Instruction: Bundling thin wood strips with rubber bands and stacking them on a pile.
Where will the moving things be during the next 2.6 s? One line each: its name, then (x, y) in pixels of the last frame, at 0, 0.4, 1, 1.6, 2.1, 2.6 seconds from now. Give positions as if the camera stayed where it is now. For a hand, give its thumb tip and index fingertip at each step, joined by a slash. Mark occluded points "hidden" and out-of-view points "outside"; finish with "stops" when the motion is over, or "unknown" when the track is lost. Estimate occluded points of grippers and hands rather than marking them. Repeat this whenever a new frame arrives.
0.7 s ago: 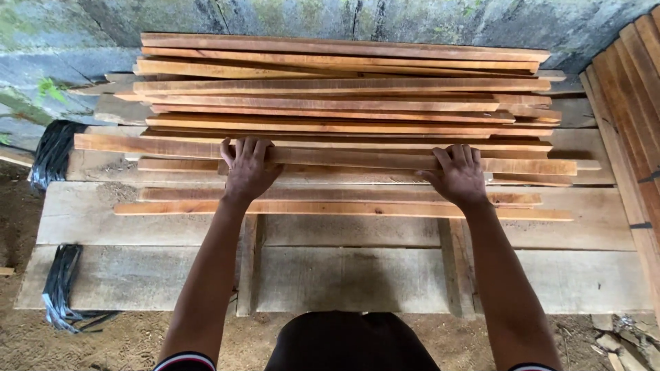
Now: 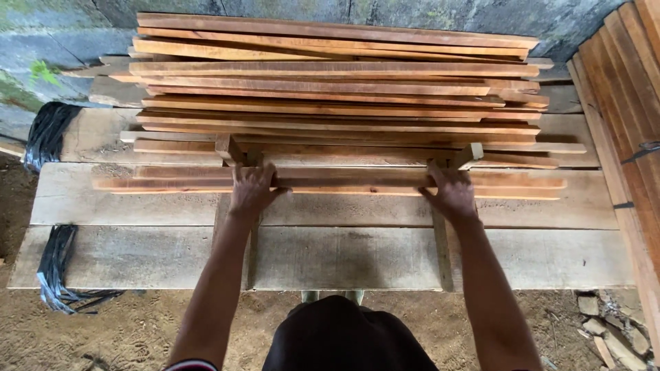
left hand: (286, 189)/(272, 173) (281, 204)/(276, 191) (275, 199)/(278, 182) (283, 194)/(278, 167) (331, 197)/(331, 164) (289, 200)/(275, 175)
right hand: (421, 188)/(428, 172) (413, 204)/(420, 189) (416, 197)/(419, 181) (394, 194)/(399, 169) (371, 193)/(376, 164) (382, 199)/(394, 174)

